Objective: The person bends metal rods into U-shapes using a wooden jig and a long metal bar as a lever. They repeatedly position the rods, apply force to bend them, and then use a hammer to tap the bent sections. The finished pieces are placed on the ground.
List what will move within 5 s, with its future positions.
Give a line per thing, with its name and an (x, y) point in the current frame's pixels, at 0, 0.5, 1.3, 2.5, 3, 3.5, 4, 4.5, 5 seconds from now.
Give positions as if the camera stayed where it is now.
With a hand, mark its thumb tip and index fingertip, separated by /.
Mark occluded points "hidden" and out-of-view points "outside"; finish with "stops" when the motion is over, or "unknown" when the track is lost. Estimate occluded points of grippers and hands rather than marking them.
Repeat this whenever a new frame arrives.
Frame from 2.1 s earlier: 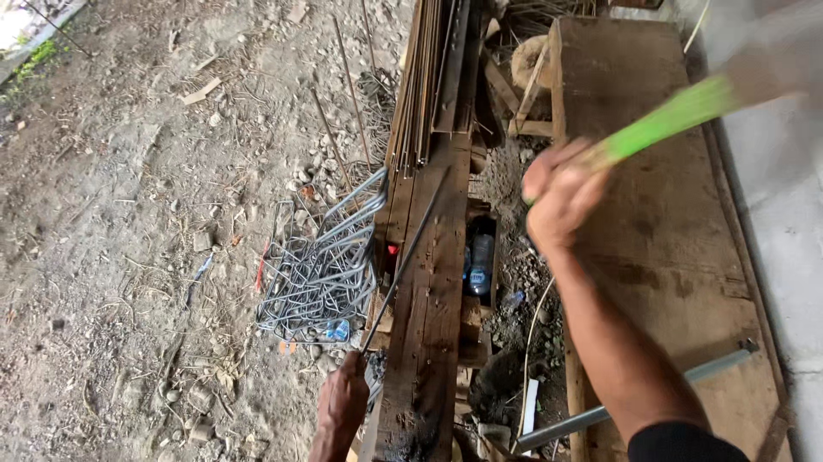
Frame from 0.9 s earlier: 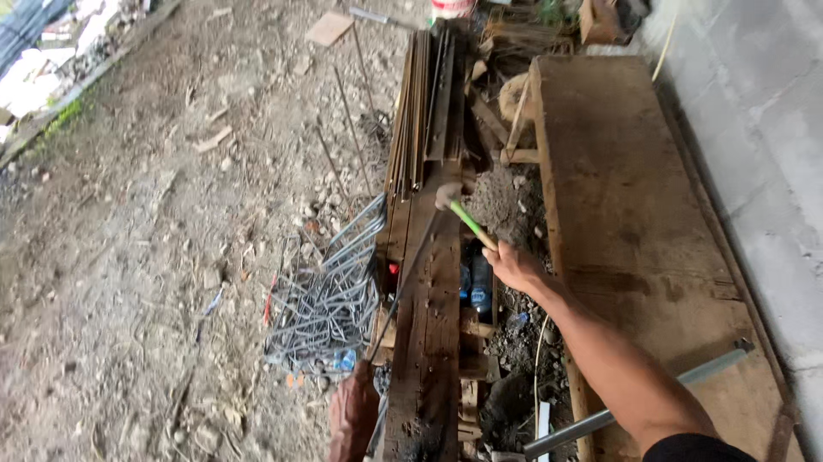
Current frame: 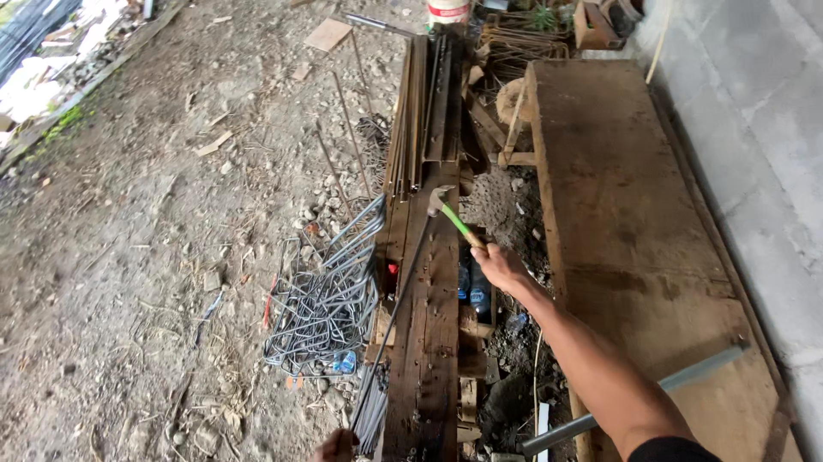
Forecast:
claw hammer with green handle: (467, 234) (576, 149) (468, 223) (478, 232) (566, 307) (611, 410) outside outside (574, 452)
thin steel rod: (392, 321) (400, 289) (404, 295) (407, 286) (409, 312) (411, 341) (390, 435) (399, 408) (399, 350)
left hand: (349, 430)/(358, 443) (358, 391)/(369, 413) (367, 382)/(371, 398) (368, 377)/(374, 401) unknown
right hand: (475, 249)/(481, 261) (541, 186)/(520, 192) (476, 231)/(477, 251) (487, 251)/(488, 270) (565, 336)/(562, 347) (601, 438)/(597, 454) outside outside outside

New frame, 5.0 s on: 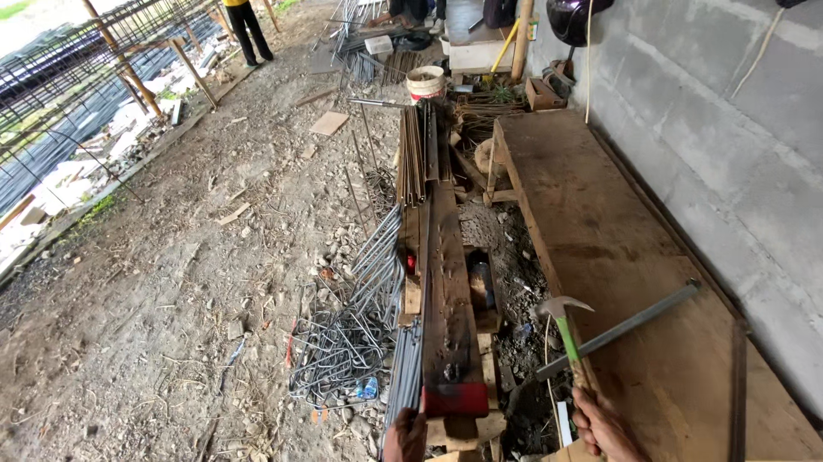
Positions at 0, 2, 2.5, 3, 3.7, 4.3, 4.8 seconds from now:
claw hammer with green handle: (575, 362) (515, 145) (496, 137) (471, 214) (471, 201) (471, 210) (481, 243)
right hand: (571, 390)/(580, 407) (503, 169)/(498, 162) (500, 165)/(499, 170) (484, 226)/(491, 238) (487, 218)/(493, 226) (488, 234)/(489, 231) (495, 264)/(498, 267)

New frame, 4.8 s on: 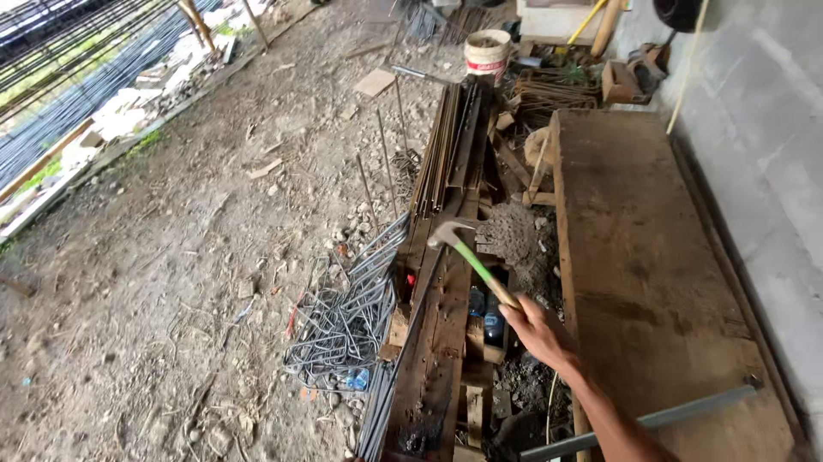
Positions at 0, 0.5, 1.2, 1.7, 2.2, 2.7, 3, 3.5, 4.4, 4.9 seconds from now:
claw hammer with green handle: (490, 280) (592, 418) outside outside outside (493, 389) (484, 342) (567, 382) outside outside
thin steel rod: (408, 340) (406, 359) (386, 433) (396, 420) (400, 387) (410, 358) (410, 355) (414, 349) (401, 369) (428, 332)
right hand: (499, 311)/(505, 311) (590, 452)/(584, 461) outside outside outside (510, 433)/(515, 434) (486, 379)/(484, 367) (567, 426)/(563, 416) outside outside

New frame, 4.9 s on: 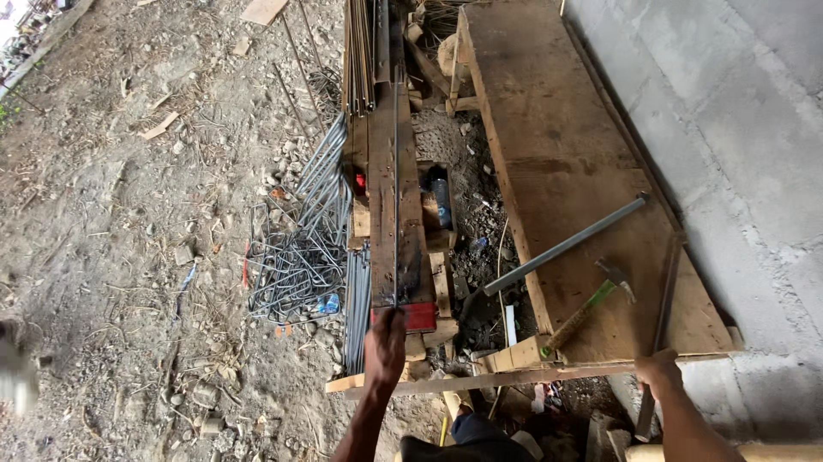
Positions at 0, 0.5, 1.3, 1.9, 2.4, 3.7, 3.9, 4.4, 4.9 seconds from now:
long rusty metal lever bar: (660, 331) (654, 340) (595, 335) (554, 359) (551, 344) (548, 354) stops
left hand: (395, 316)/(406, 330) (407, 319)/(406, 322) (407, 346)/(401, 342) (409, 333)/(402, 327) (406, 327)/(402, 323) (410, 334)/(403, 329) (410, 329)/(404, 325) (500, 371)/(493, 363) (506, 330)/(515, 335)
right hand: (644, 363)/(657, 362) (624, 363)/(639, 376) (584, 412)/(585, 418) (586, 410)/(594, 419) (562, 367)/(592, 375) (557, 379)/(569, 361) (554, 368)/(574, 368) (551, 368)/(584, 388) (559, 370)/(583, 381)

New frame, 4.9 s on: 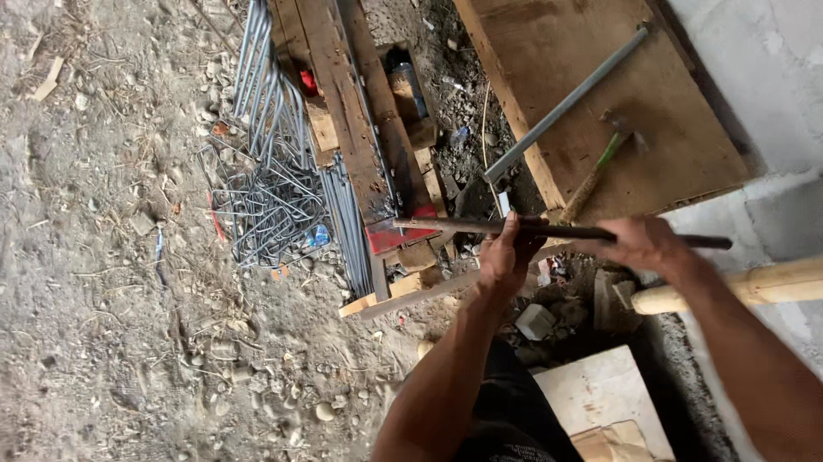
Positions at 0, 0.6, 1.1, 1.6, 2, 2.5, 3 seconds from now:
long rusty metal lever bar: (557, 232) (563, 239) (563, 265) (474, 368) (485, 379) (454, 390) (362, 387)
left hand: (515, 214)/(525, 218) (572, 215)/(590, 225) (572, 244)/(580, 259) (470, 380)/(492, 355) (499, 366)/(487, 386) (470, 386)/(457, 402) (370, 392)/(362, 397)
right hand: (579, 242)/(602, 247) (608, 247)/(645, 257) (601, 283)/(633, 296) (495, 409)/(508, 439) (503, 434)/outside (467, 455)/outside (335, 435)/(335, 461)

